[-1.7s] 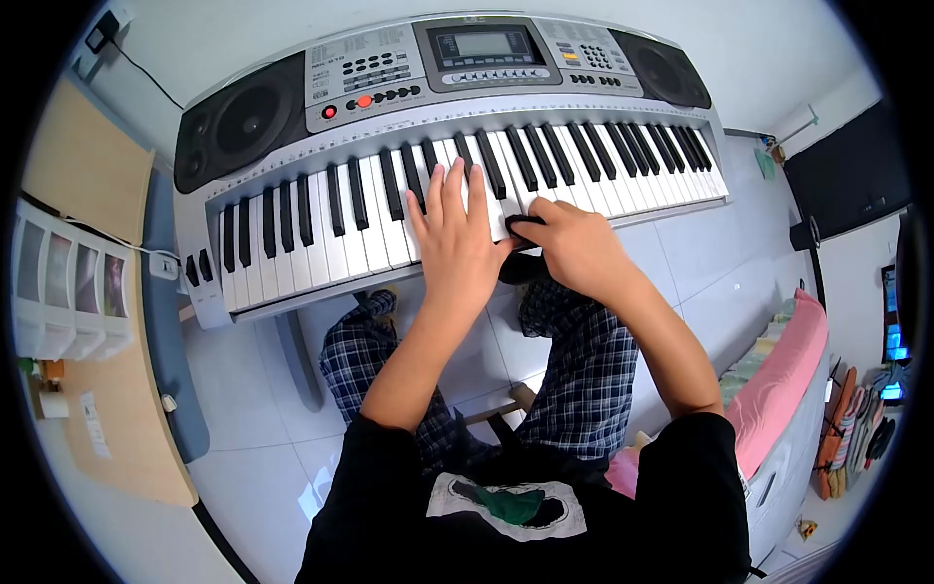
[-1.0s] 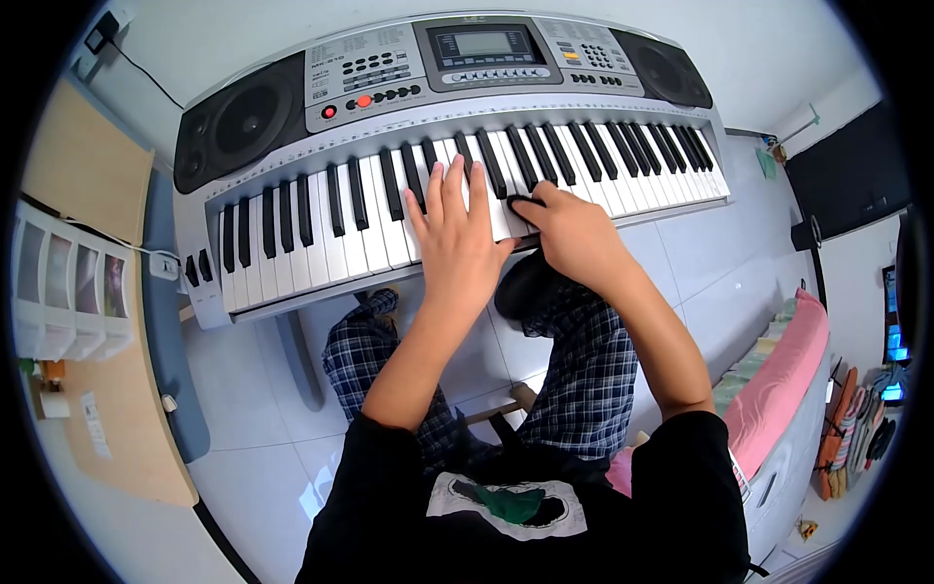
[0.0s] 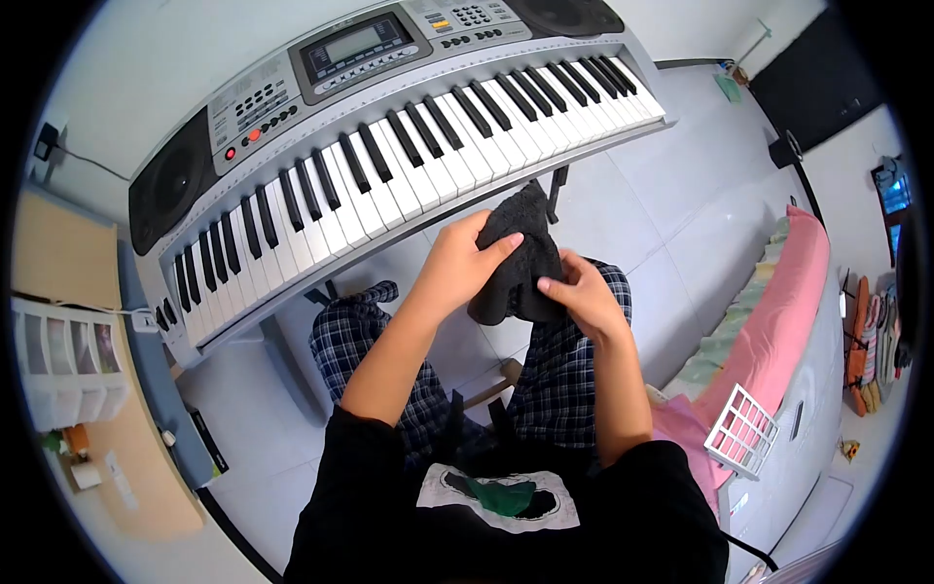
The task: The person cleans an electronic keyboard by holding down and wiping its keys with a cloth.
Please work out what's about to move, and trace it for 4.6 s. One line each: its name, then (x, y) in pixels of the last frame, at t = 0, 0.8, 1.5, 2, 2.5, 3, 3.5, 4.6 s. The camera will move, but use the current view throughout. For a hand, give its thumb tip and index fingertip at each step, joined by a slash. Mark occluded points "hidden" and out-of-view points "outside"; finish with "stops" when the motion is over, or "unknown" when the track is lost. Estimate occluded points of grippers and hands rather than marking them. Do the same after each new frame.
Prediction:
black and yellow cleaning cloth: (520, 255) (488, 292) (466, 178) (459, 196) (444, 201) (448, 202) (441, 203) (470, 186)
left hand: (517, 242)/(508, 235) (469, 279)/(468, 262) unknown
right hand: (542, 274)/(545, 249) (488, 247)/(491, 215) (407, 120)/(383, 118) (419, 156)/(402, 150) (401, 143)/(399, 137) (393, 138)/(392, 129) (431, 174)/(415, 163) (417, 125)/(393, 114)

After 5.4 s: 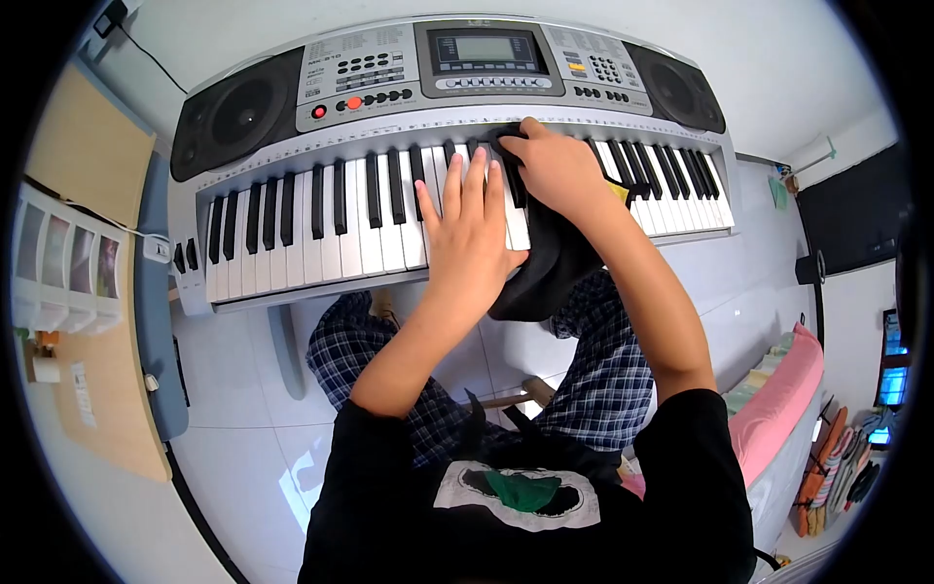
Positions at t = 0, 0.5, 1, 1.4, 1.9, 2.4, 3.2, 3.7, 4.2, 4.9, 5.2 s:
black and yellow cleaning cloth: (552, 245) (549, 248) (543, 271) (559, 246) (564, 245) (551, 257) (553, 259) (555, 262) (555, 274) (580, 296) (602, 307)
right hand: (523, 157)/(505, 144) (541, 203)/(527, 182) (545, 244)/(533, 220) (532, 163)/(520, 142) (545, 188)/(529, 167) (540, 204)/(536, 196) (549, 222)/(535, 199) (536, 186)/(527, 164) (552, 253)/(543, 226) (592, 288)/(593, 248) (620, 286)/(616, 261)

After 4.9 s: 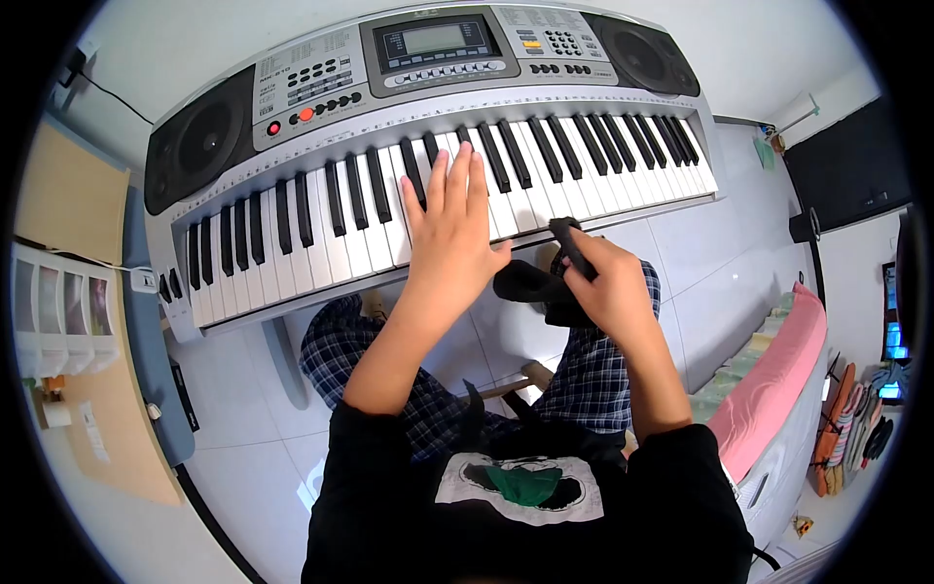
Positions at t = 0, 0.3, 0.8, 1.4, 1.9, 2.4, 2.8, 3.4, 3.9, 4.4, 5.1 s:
black and yellow cleaning cloth: (555, 280) (578, 290) (567, 229) (568, 232) (552, 254) (551, 249) (544, 241) (552, 233) (552, 257) (553, 238) (544, 234)
right hand: (567, 271)/(562, 230) (596, 266)/(588, 240) (502, 153)/(496, 132) (525, 161)/(500, 142) (534, 196)/(513, 174) (507, 172)/(500, 159) (495, 162)/(495, 154) (521, 147)/(507, 126) (535, 188)/(516, 171) (514, 150)/(505, 142) (509, 146)/(504, 137)

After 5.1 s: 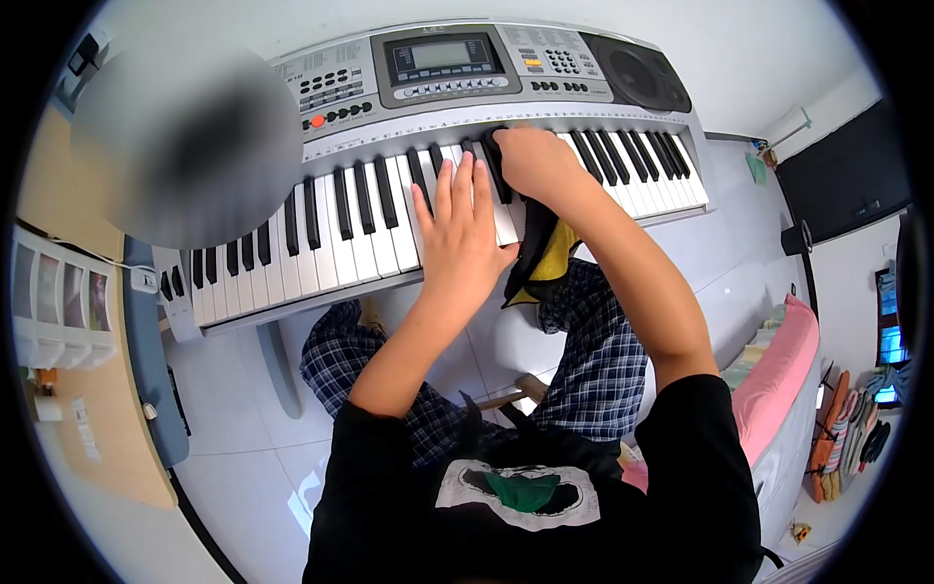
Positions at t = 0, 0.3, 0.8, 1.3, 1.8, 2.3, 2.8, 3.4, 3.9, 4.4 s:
black and yellow cleaning cloth: (543, 244) (537, 263) (543, 244) (550, 292) (530, 303) (545, 290) (536, 289) (545, 263) (570, 327) (549, 300)
left hand: (510, 245)/(479, 166) (512, 244)/(477, 165) (513, 245)/(481, 164) (509, 243)/(485, 165) (506, 241)/(489, 166) (514, 243)/(488, 165) (510, 244)/(486, 165) (513, 243)/(489, 165) (512, 242)/(490, 172) (538, 306)/(544, 265)
right hand: (510, 159)/(506, 151) (525, 196)/(520, 193) (514, 160)/(501, 142) (543, 244)/(527, 217) (532, 263)/(530, 236) (529, 220)/(526, 208) (535, 249)/(527, 228) (526, 195)/(515, 178) (561, 284)/(550, 256) (545, 304)/(531, 277)

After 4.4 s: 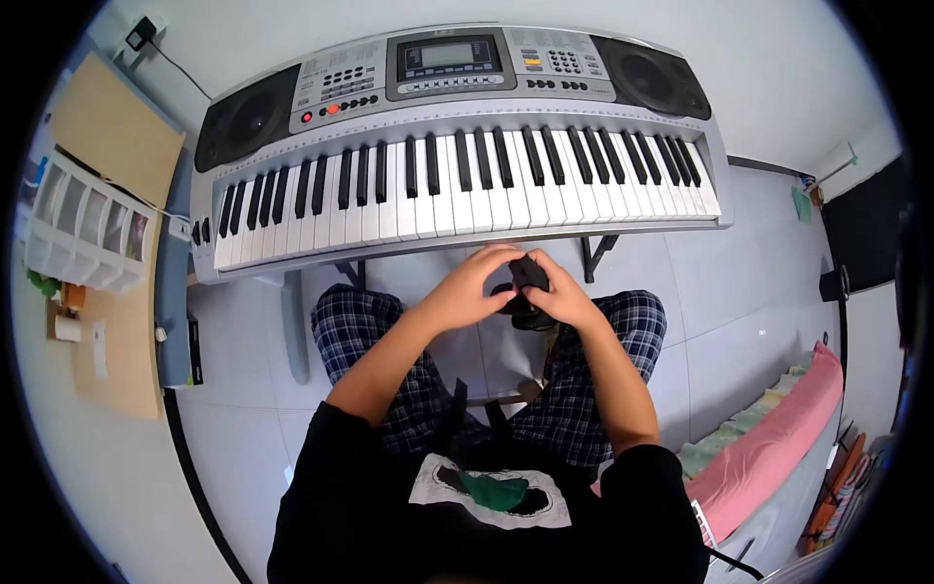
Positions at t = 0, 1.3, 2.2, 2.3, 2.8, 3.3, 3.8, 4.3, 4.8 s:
black and yellow cleaning cloth: (527, 291) (501, 303) (514, 299) (513, 295) (526, 298) (577, 268) (559, 207) (557, 213) (549, 214)
left hand: (512, 294)/(522, 254) (514, 264)/(512, 266) (508, 260)/(500, 266) (509, 261)/(498, 267) (533, 284)/(543, 280) (519, 258)/(520, 212) (520, 229)/(481, 158) unknown
right hand: (524, 295)/(515, 267) (566, 260)/(560, 269) (526, 287)/(526, 282) (531, 283)/(539, 283) (510, 303)/(521, 277) (608, 233)/(616, 220) (534, 127)/(533, 105) (527, 151)/(500, 130) (524, 152)/(502, 134)

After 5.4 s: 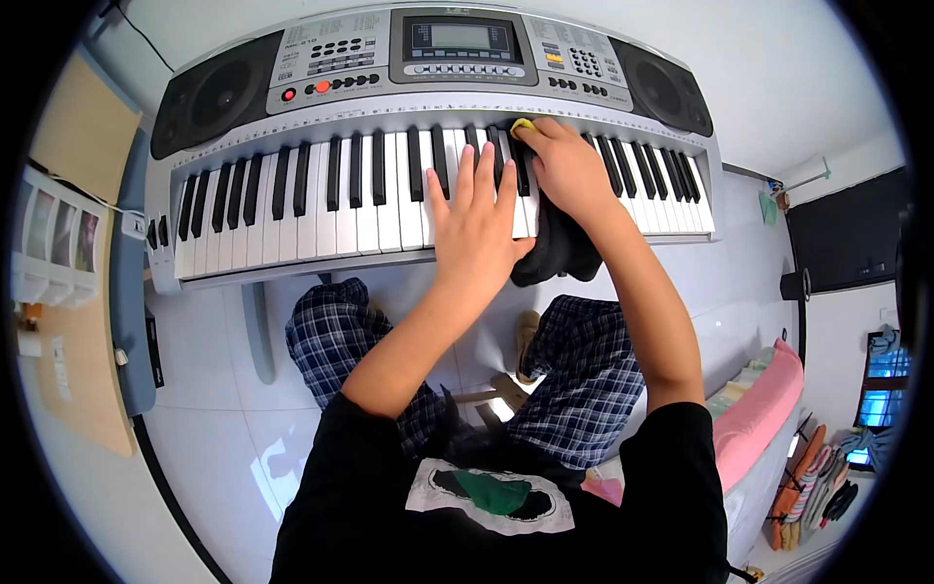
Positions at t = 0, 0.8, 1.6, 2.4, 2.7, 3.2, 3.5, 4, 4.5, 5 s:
black and yellow cleaning cloth: (558, 234) (556, 242) (549, 243) (560, 271) (565, 231) (567, 236) (563, 239) (558, 240) (539, 263) (533, 282)
right hand: (536, 154)/(519, 132) (542, 167)/(523, 145) (524, 149)/(510, 134) (561, 202)/(547, 183) (547, 150)/(529, 133) (550, 158)/(530, 142) (546, 152)/(534, 137) (548, 173)/(532, 158) (548, 226)/(539, 207) (544, 244)/(539, 225)

